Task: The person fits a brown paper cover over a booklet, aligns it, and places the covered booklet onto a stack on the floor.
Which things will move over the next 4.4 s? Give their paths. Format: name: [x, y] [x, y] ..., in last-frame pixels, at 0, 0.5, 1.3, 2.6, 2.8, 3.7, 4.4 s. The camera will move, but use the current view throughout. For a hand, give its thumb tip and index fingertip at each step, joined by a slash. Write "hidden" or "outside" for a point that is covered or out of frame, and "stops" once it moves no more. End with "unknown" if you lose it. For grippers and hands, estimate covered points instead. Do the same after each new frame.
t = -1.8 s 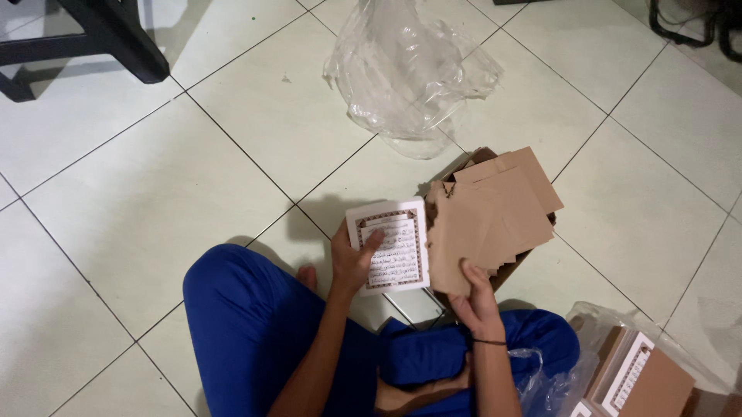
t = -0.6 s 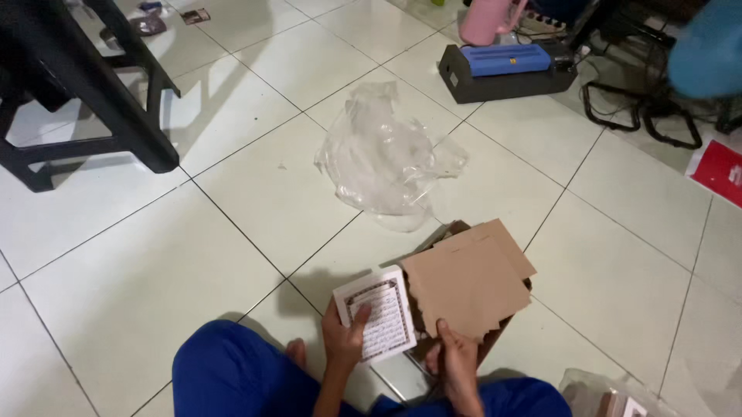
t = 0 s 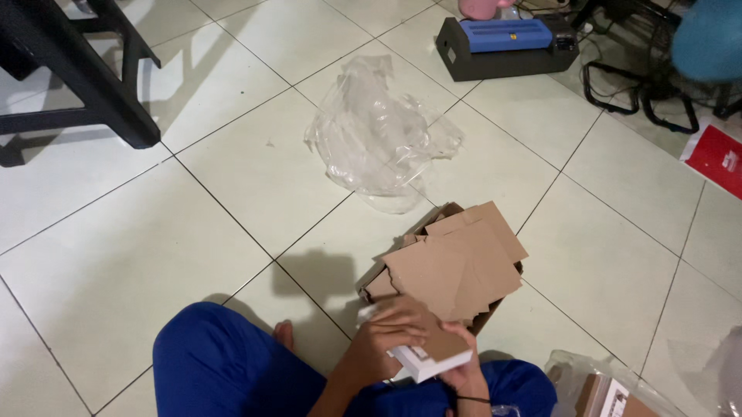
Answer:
white booklet with ornate border: [417, 341] [402, 323] [391, 310] [380, 307] [379, 306] [369, 301] [364, 299]
torn brown paper cover sheet: [435, 336] [412, 324] [436, 320] [435, 313] [432, 308] [434, 301] [438, 293]
left hand: [402, 357]/[424, 352] [385, 305]/[391, 306] [390, 317]/[376, 310] [379, 304]/[366, 310] [374, 302]/[363, 309] [362, 301]/[356, 297] [351, 299]/[347, 290]
right hand: [443, 331]/[432, 329] [413, 330]/[426, 311] [432, 323]/[433, 322] [432, 314]/[426, 324] [436, 312]/[429, 329] [438, 304]/[430, 315] [434, 310]/[429, 310]

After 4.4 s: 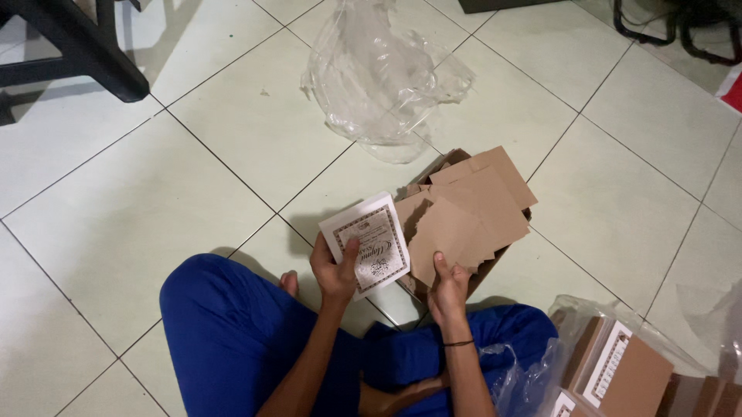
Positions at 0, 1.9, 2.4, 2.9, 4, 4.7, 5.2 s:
white booklet with ornate border: [628, 372] [628, 372] [628, 372] [626, 368] [406, 268] [394, 264] [383, 271]
torn brown paper cover sheet: hidden [663, 405] [663, 405] [648, 373] [422, 258] [420, 261] [433, 276]
left hand: [353, 246]/[348, 237] outside outside [424, 339]/[425, 334] [399, 258]/[396, 248] [395, 275]/[389, 272] [384, 267]/[374, 266]

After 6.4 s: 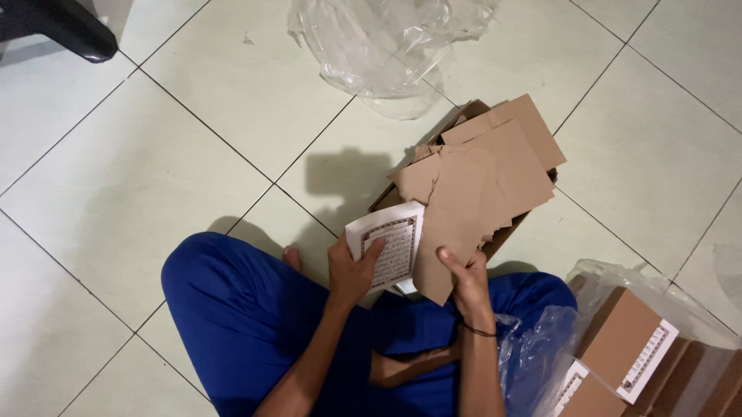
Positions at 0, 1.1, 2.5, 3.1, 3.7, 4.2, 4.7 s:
white booklet with ornate border: [386, 247] [373, 249] [355, 242] [353, 239] [340, 238] [403, 278] [395, 265]
torn brown paper cover sheet: [445, 255] [443, 252] [430, 232] [444, 224] [484, 225] [466, 224] [466, 224]
left hand: [379, 244]/[371, 244] [370, 241]/[364, 245] [354, 239]/[348, 238] [349, 240]/[340, 241] [343, 247]/[332, 247] [410, 300]/[421, 299] [378, 249]/[382, 238]
right hand: [441, 250]/[439, 251] [449, 244]/[443, 244] [426, 256]/[427, 263] [444, 248]/[437, 246] [513, 248]/[519, 245] [447, 275]/[433, 265] [420, 287]/[414, 262]

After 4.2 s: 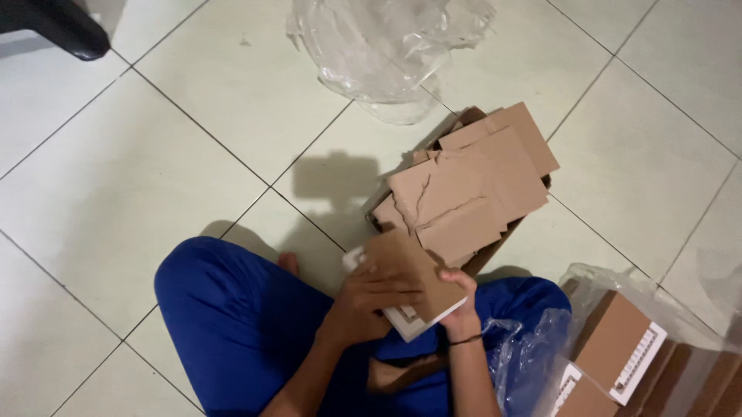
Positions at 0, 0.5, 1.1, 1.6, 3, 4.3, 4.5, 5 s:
white booklet with ornate border: [406, 284] [397, 270] [384, 257] [398, 264] [382, 257] [368, 251] stops
torn brown paper cover sheet: [417, 273] [407, 270] [401, 260] [436, 283] [437, 265] [432, 249] [430, 243] [432, 238]
left hand: [412, 305]/[423, 304] [377, 255]/[380, 243] [372, 252]/[371, 262] [401, 262]/[382, 263] [378, 256]/[366, 246] [366, 253]/[351, 245] [364, 252]/[348, 242] [365, 250]/[343, 239]
right hand: [443, 280]/[429, 271] [417, 292]/[410, 268] [382, 293]/[426, 239] [430, 275]/[434, 260] [439, 256]/[438, 266] [427, 253]/[425, 263] [429, 249]/[424, 261] [441, 249]/[429, 259]

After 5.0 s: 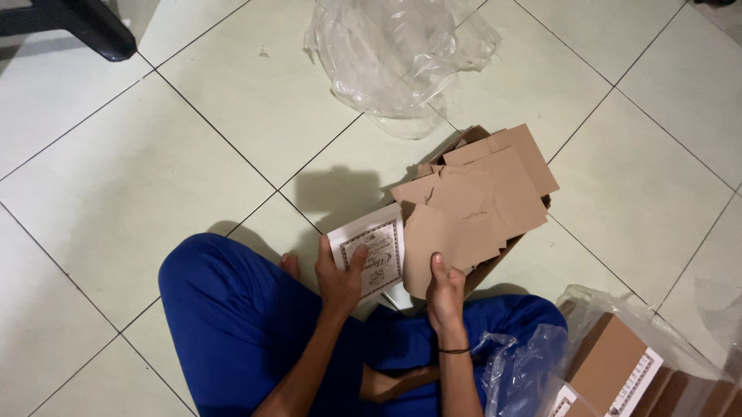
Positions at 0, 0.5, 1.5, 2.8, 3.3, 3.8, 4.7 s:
white booklet with ornate border: [368, 253] [363, 251] [356, 247] [477, 380] outside outside hidden
torn brown paper cover sheet: [434, 249] [438, 246] [445, 239] [457, 225] stops
left hand: [368, 254]/[346, 243] [361, 252]/[345, 243] [350, 248]/[332, 249] [451, 376]/[446, 344] outside outside [449, 346]/[434, 318]
right hand: [442, 260]/[430, 269] [448, 258]/[429, 264] [435, 252]/[431, 257] outside/[516, 407] unknown

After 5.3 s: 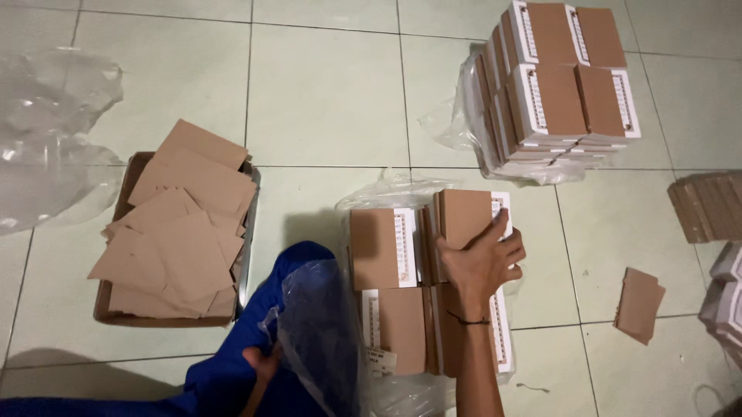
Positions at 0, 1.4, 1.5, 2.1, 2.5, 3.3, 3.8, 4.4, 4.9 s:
white booklet with ornate border: [477, 225] [133, 298] [142, 285] [165, 296] [148, 305] [131, 310] [127, 310] [124, 310] [117, 312]
torn brown paper cover sheet: [467, 219] [133, 274] [149, 267] [218, 288] [216, 283] [216, 277] [217, 272] [211, 271] [208, 269]
left hand: [247, 355]/[294, 318] [120, 311]/[139, 306] [121, 307]/[142, 316] [125, 311]/[131, 311] [105, 303]/[109, 311] [82, 312]/[85, 323] [73, 312]/[79, 324] [71, 312]/[77, 321] [54, 310]/[66, 321]
right hand: [440, 250]/[506, 221] [107, 319]/[102, 304] [116, 317]/[108, 289] [195, 264]/[210, 294] [198, 264]/[198, 285] [202, 271]/[199, 282] [207, 275]/[204, 289] [199, 273]/[196, 287] [192, 268]/[187, 281]

